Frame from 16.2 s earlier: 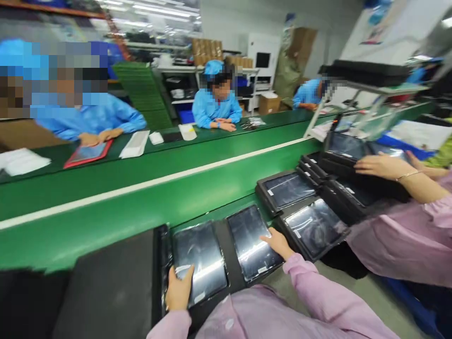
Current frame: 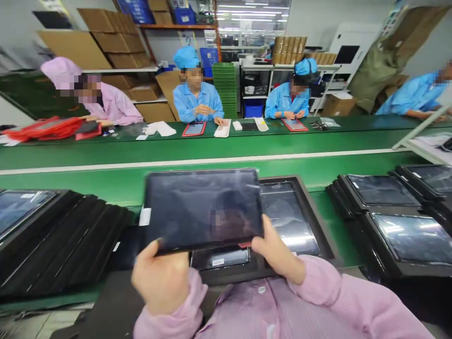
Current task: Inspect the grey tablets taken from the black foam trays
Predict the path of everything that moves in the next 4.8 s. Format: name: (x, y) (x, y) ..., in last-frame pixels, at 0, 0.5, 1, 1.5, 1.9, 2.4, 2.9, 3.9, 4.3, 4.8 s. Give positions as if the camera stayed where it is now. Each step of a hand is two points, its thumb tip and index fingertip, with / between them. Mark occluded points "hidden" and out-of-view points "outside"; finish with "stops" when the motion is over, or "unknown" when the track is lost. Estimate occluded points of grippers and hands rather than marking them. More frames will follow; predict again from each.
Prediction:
grey tablet: (203, 210) (319, 237) (315, 244) (312, 240) (311, 233) (314, 234) (316, 233) (322, 237) (376, 208) (382, 227)
clear plastic protective sleeve: (203, 210) (319, 237) (315, 244) (336, 238) (309, 248) (308, 192) (313, 194) (322, 237) (376, 208) (382, 227)
right hand: (256, 237)/(253, 214) (321, 184)/(321, 188) (323, 195)/(321, 195) (417, 265)/(398, 291) (355, 280)/(343, 284) (325, 202)/(324, 211) (339, 218)/(336, 223) (376, 219)/(350, 220) (409, 225)/(388, 217) (403, 243)/(393, 230)

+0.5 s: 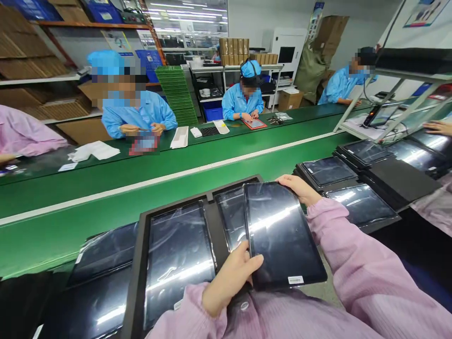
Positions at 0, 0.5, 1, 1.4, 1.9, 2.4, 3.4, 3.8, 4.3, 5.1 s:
grey tablet: (281, 235) (282, 240) (279, 237) (276, 232) (279, 231) (280, 230) (285, 233) (312, 201) (318, 219) (294, 231)
clear plastic protective sleeve: (281, 235) (282, 240) (292, 235) (275, 249) (268, 190) (272, 192) (285, 233) (312, 201) (318, 219) (292, 231)
left hand: (260, 257)/(256, 249) (262, 249)/(252, 242) (257, 238)/(254, 240) (258, 222)/(244, 213) (261, 210)/(250, 210) (264, 210)/(251, 209) (270, 206)/(257, 206) (289, 202)/(282, 193) (291, 226)/(295, 213) (278, 212)/(285, 217)
right hand: (275, 182)/(278, 184) (283, 189)/(281, 189) (352, 243)/(344, 272) (316, 267)/(307, 275) (285, 196)/(286, 204) (297, 209)/(296, 215) (323, 203)/(306, 208) (339, 210)/(326, 204) (339, 227)/(330, 216) (317, 188)/(304, 168)

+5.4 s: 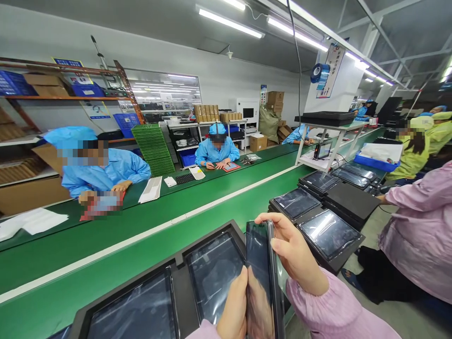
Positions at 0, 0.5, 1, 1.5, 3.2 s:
grey tablet: (263, 281) (265, 287) (266, 296) (258, 296) (245, 264)
clear plastic protective sleeve: (262, 281) (264, 287) (264, 296) (255, 296) (245, 264)
left hand: (251, 264)/(261, 272) (251, 266)/(261, 270) (252, 264)/(264, 268) (244, 254)/(254, 264) (216, 248)/(213, 258)
right hand: (266, 241)/(259, 222) (273, 250)/(261, 222) (274, 267)/(260, 222) (255, 234)/(253, 203) (276, 253)/(267, 237)

